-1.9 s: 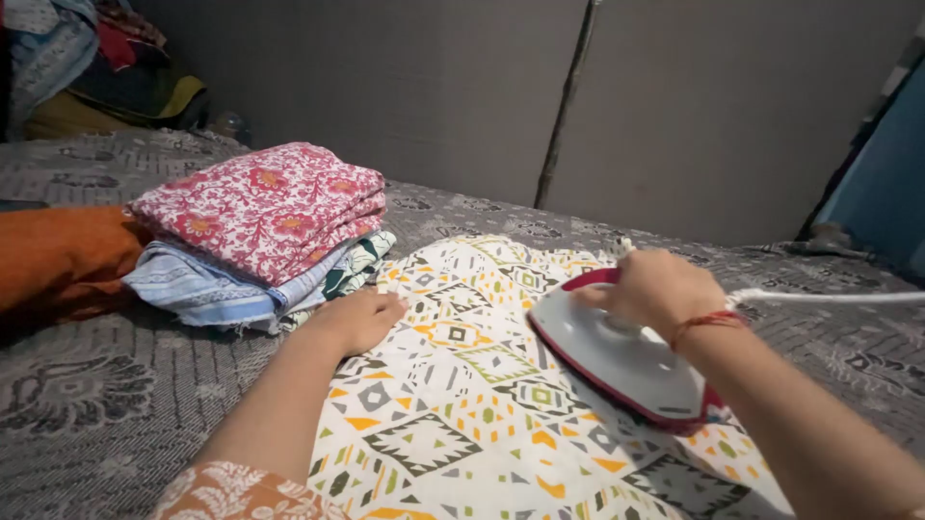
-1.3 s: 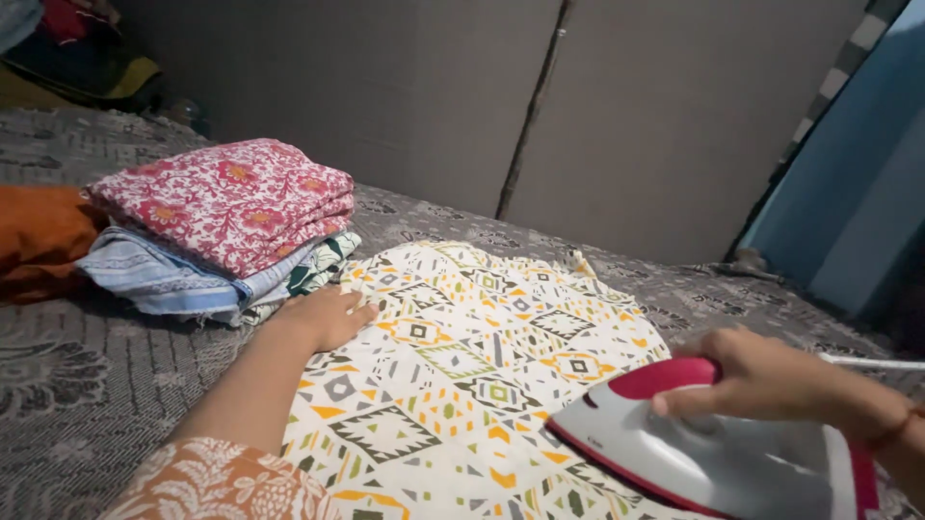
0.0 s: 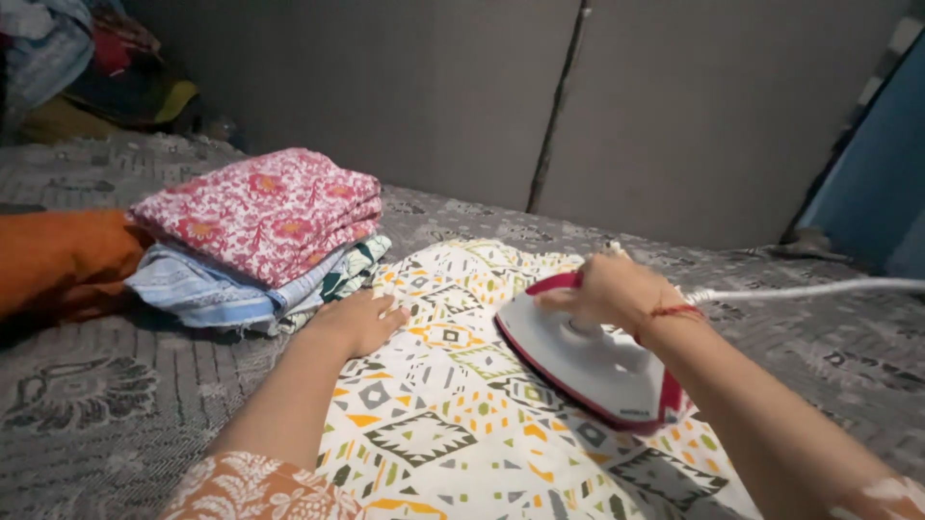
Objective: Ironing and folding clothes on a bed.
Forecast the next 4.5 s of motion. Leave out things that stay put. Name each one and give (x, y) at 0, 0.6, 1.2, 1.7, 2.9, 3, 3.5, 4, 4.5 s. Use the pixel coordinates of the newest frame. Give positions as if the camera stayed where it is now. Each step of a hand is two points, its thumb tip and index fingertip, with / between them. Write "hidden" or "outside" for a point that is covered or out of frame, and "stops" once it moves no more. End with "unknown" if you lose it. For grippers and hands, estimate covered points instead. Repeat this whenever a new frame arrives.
white and red clothes iron: (593, 354) (636, 384) (595, 334) (634, 367) (687, 336) (694, 340) (722, 391) (562, 401) (520, 380)
white geometric-print garment: (499, 390) (499, 390) (499, 390) (499, 390) (499, 390) (499, 390) (499, 390) (476, 337) (469, 442)
left hand: (406, 313)/(391, 297) (405, 313)/(391, 300) (406, 312)/(390, 300) (406, 306)/(393, 297) (416, 310)/(401, 294) (415, 309)/(400, 294) (418, 323)/(395, 328) (392, 340)/(387, 345) (386, 331)/(386, 340)
right hand: (537, 306)/(587, 302) (574, 328)/(632, 339) (547, 291)/(595, 289) (577, 319)/(631, 316) (650, 289)/(696, 283) (654, 292)/(702, 283) (678, 349)/(705, 341) (505, 376)/(563, 358) (466, 342)/(524, 340)

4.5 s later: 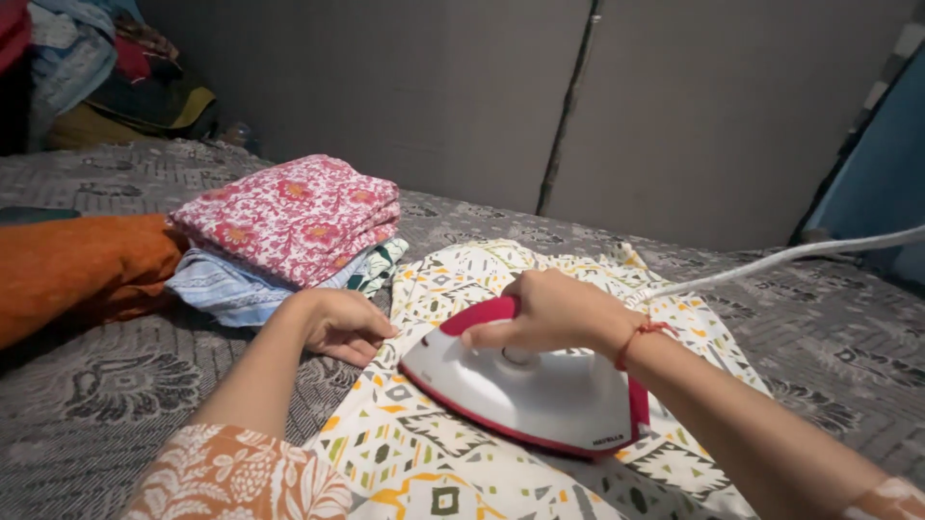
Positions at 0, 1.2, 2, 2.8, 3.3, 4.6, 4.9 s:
white and red clothes iron: (528, 378) (740, 383) (807, 319) (755, 326) (853, 320) (829, 318) (825, 318)
white geometric-print garment: (477, 441) (543, 378) (597, 388) (597, 388) (597, 388) (597, 388) hidden
left hand: (395, 330)/(395, 339) (396, 321)/(391, 331) (562, 378)/(560, 334) (559, 385)/(553, 349) (560, 387)/(555, 349) unknown
right hand: (473, 340)/(532, 338) (725, 336)/(738, 334) (829, 291)/(846, 295) (776, 294)/(789, 304) (902, 310)/(905, 319) (869, 311)/(867, 321) (866, 312)/(869, 321)

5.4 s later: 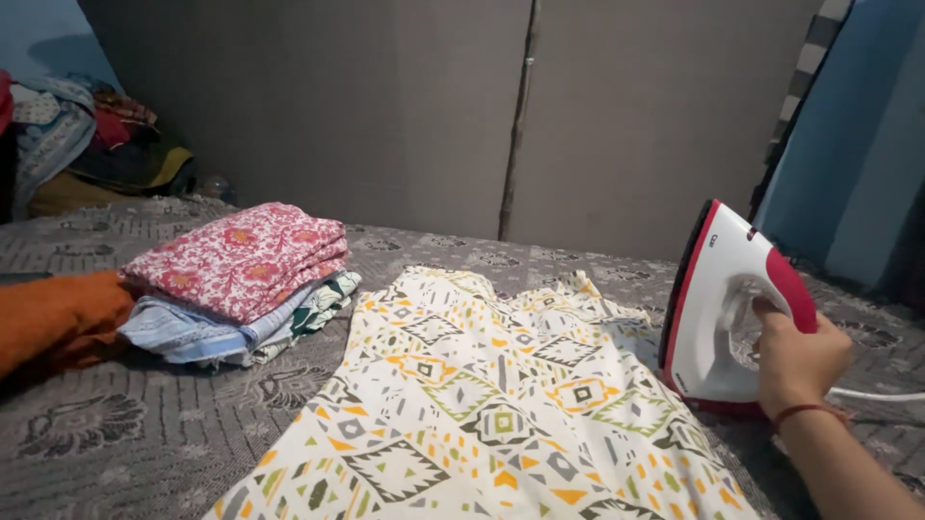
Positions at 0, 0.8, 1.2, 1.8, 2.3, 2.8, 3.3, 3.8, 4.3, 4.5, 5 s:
white and red clothes iron: (730, 315) (723, 308) (723, 306) (722, 307) (717, 302) (716, 303) (713, 303) (712, 306) (720, 306) (722, 305) (682, 316)
white geometric-print garment: hidden (505, 415) (508, 417) (512, 420) (507, 422) (508, 422) (507, 425) (487, 448) (496, 437) stops
right hand: (760, 302)/(766, 310) (755, 306)/(759, 309) (752, 304)/(757, 307) (751, 303)/(760, 304) (745, 303)/(750, 303) (744, 304)/(750, 303) (740, 302)/(745, 302) (739, 303)/(743, 307) (746, 305)/(749, 306) (746, 303)/(749, 308) (713, 288)/(731, 277)

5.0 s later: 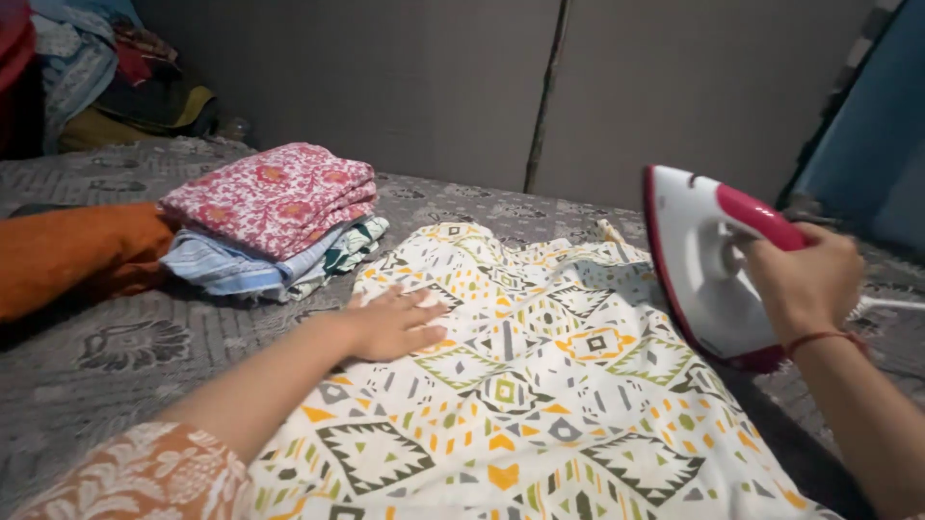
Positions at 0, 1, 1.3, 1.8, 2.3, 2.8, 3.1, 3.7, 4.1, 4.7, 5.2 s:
white and red clothes iron: (723, 270) (677, 312) (699, 316) (697, 308) (564, 336) (621, 275) (631, 288) (644, 322) (556, 289) (659, 287) (681, 315)
white geometric-print garment: (513, 383) (513, 383) (513, 383) (508, 353) (466, 368) (516, 361) stops
left hand: (444, 337)/(446, 307) (429, 309)/(405, 279) (418, 289)/(362, 251) (396, 254)/(377, 248) (393, 273)/(367, 266) (374, 264)/(355, 250) (374, 270)/(367, 233) (453, 301)/(441, 270) (445, 296)/(435, 268) stops
right hand: (762, 241)/(782, 231) (669, 273)/(679, 264) (686, 273)/(714, 255) (649, 264)/(694, 264) (510, 305)/(550, 283) (577, 240)/(617, 240) (591, 247)/(633, 244) (590, 288)/(617, 276) (507, 257)/(544, 248) (618, 246)/(665, 240) (632, 273)/(676, 271)

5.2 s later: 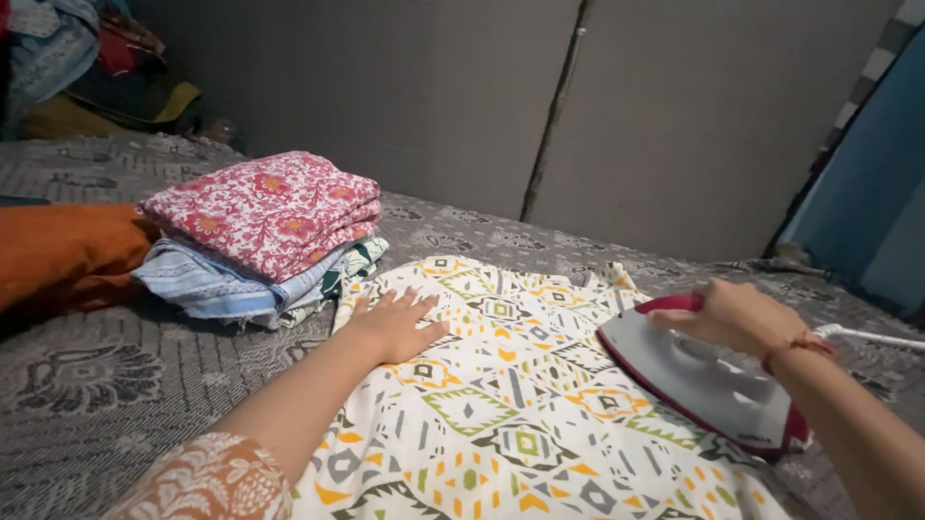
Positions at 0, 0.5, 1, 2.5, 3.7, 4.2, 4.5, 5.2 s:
white and red clothes iron: (704, 373) (674, 347) (676, 351) (810, 327) (808, 340) (799, 338) (824, 341) (758, 388)
left hand: (447, 327)/(434, 294) (448, 329)/(436, 295) (451, 328)/(439, 294) (449, 331)/(437, 300) (446, 334)/(436, 304) (447, 335)/(437, 305) (448, 335)/(437, 306) (613, 306)/(583, 308)
right hand: (654, 323)/(698, 323) (623, 304)/(665, 304) (625, 304)/(675, 306) (848, 338)/(856, 350) (822, 350)/(826, 360) (823, 334)/(823, 332) (853, 312)/(848, 329) (746, 305)/(749, 309)

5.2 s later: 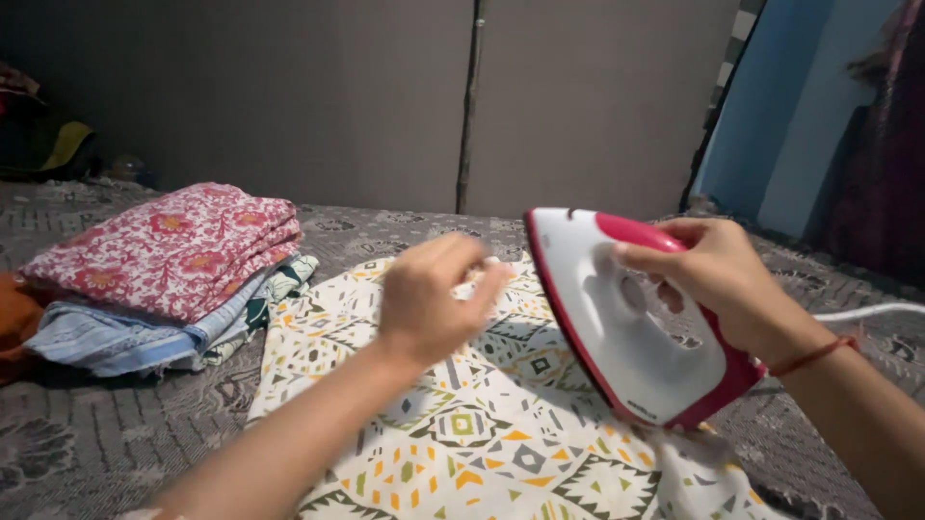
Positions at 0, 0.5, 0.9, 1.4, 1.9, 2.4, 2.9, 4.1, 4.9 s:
white and red clothes iron: (643, 321) (610, 368) (600, 371) (611, 366) (729, 358) (760, 357) (768, 365) stops
white geometric-print garment: (470, 404) (470, 404) (470, 404) (470, 404) (470, 404) (470, 404) (470, 392) (460, 358) (452, 246)
left hand: (506, 272)/(482, 279) (584, 372)/(558, 325) (585, 369)/(562, 312) (583, 368)/(555, 312) (470, 358)/(455, 326) (464, 356)/(448, 326) (381, 324)/(331, 305) (310, 266)/(323, 200) (272, 289)/(285, 277)
right hand: (623, 250)/(631, 253) (560, 286)/(570, 273) (541, 293)/(550, 274) (558, 286)/(568, 266) (685, 281)/(705, 279) (701, 293)/(724, 292) (586, 353)/(612, 352) (625, 285)/(625, 249) (626, 309)/(611, 303)

